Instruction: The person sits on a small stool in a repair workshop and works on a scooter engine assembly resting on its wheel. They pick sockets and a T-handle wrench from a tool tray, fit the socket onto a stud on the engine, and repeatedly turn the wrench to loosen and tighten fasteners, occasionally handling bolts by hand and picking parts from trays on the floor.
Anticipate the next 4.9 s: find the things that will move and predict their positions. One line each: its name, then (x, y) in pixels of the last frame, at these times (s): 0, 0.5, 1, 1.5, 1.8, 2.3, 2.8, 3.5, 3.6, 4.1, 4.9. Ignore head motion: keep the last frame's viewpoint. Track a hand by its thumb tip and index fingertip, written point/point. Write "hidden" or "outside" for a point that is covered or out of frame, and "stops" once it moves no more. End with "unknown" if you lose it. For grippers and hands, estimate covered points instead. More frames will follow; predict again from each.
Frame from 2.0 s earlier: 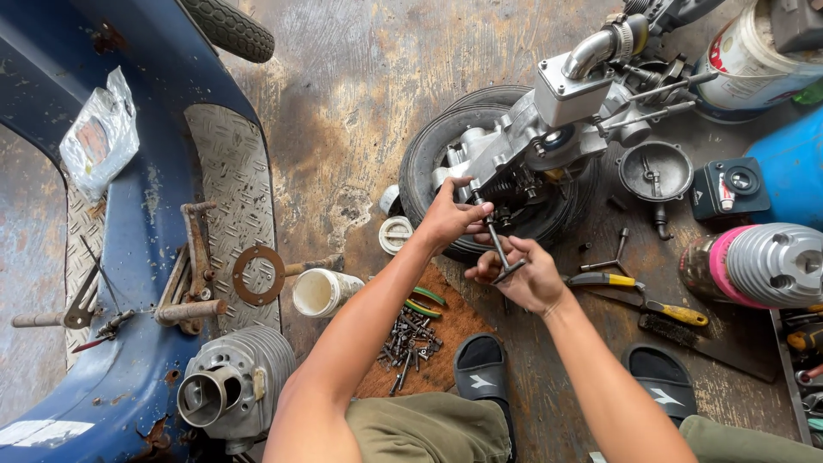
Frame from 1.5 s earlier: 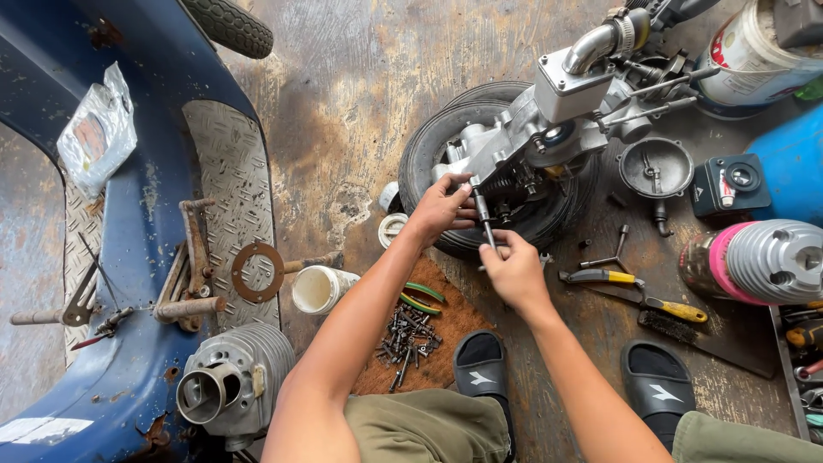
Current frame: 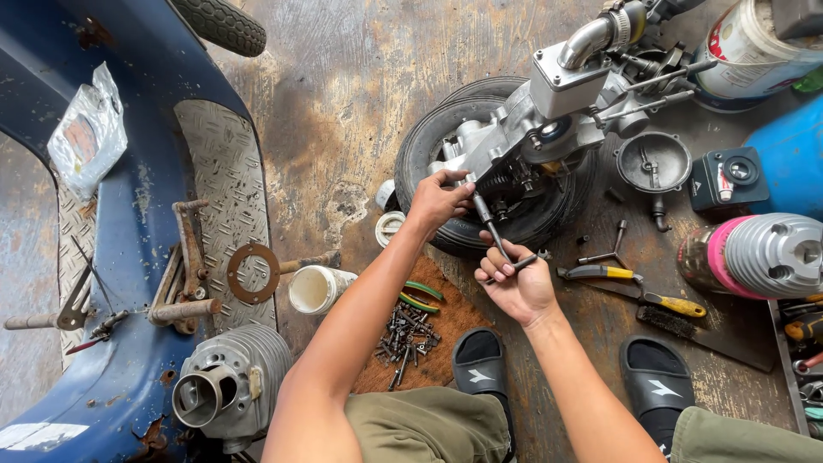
right hand: (508, 243)/(483, 231) (502, 248)/(476, 232) (491, 251)/(494, 233) (511, 248)/(509, 237) (500, 245)/(492, 227) (492, 253)/(490, 221) (495, 262)/(486, 219) (503, 250)/(490, 228) (502, 248)/(487, 227) (502, 249)/(483, 228) (495, 257)/(491, 228)

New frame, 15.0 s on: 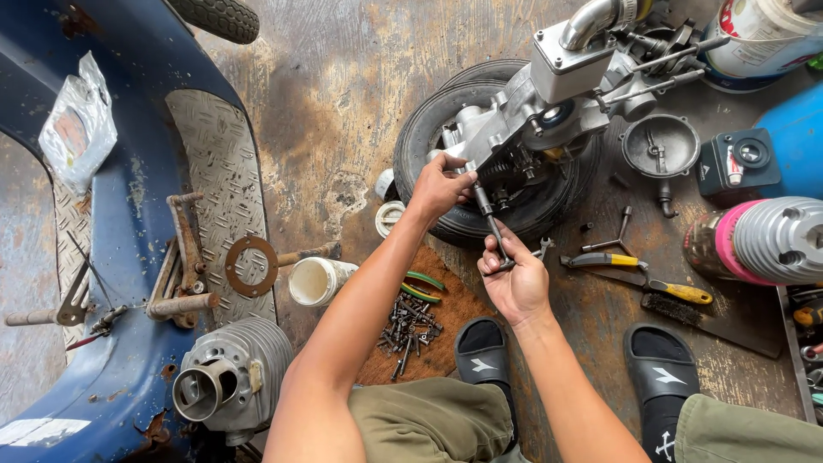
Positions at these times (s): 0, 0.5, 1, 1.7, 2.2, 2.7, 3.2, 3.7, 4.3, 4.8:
metal T-handle socket wrench: (494, 226) (494, 226) (495, 227) (500, 236) (522, 241) (521, 241) (521, 239) (517, 228) (496, 220) (496, 220)
right hand: (506, 239)/(494, 219) (507, 239)/(493, 218) (507, 238)/(492, 219) (505, 259)/(501, 231) (533, 252)/(522, 234) (534, 253)/(522, 234) (535, 252)/(523, 234) (525, 247)/(517, 225) (504, 239)/(496, 216) (501, 243)/(495, 214)

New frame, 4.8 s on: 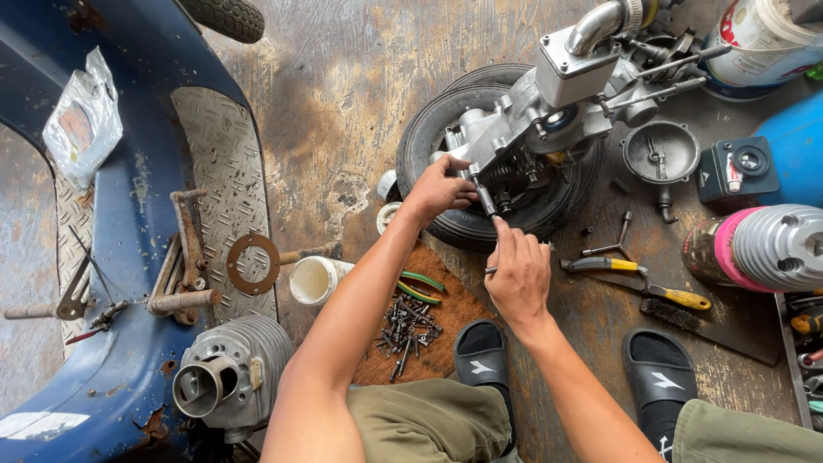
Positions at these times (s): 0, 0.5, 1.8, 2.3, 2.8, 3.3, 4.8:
left hand: (474, 186)/(467, 165) (470, 185)/(465, 165) (492, 194)/(462, 165) stops
right hand: (502, 244)/(496, 215) (497, 244)/(491, 214) (541, 246)/(532, 235) (523, 243)/(526, 235) (509, 248)/(514, 232) (495, 252)/(491, 241) (481, 273)/(500, 220)

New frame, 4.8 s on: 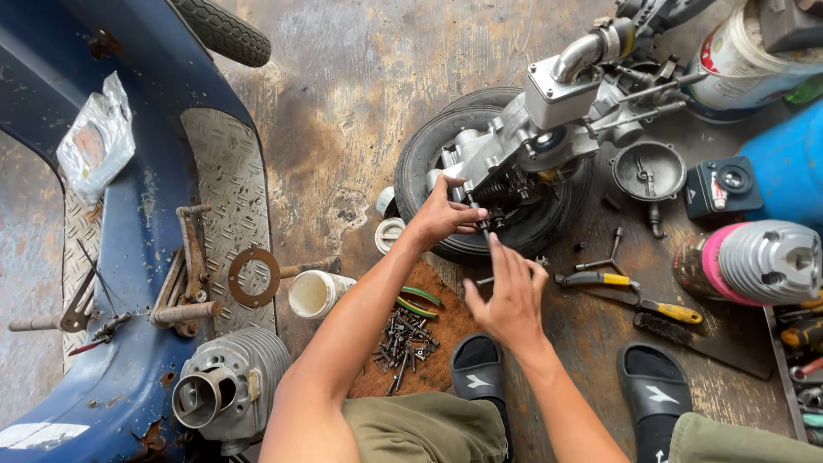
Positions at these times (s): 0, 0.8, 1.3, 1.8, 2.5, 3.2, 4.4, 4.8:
right hand: (478, 288)/(494, 236) (499, 260)/(497, 241) (495, 266)/(495, 233) (499, 268)/(528, 237) (483, 270)/(486, 256) (475, 294)/(491, 243) (489, 272)/(489, 236) (484, 268)/(487, 233)

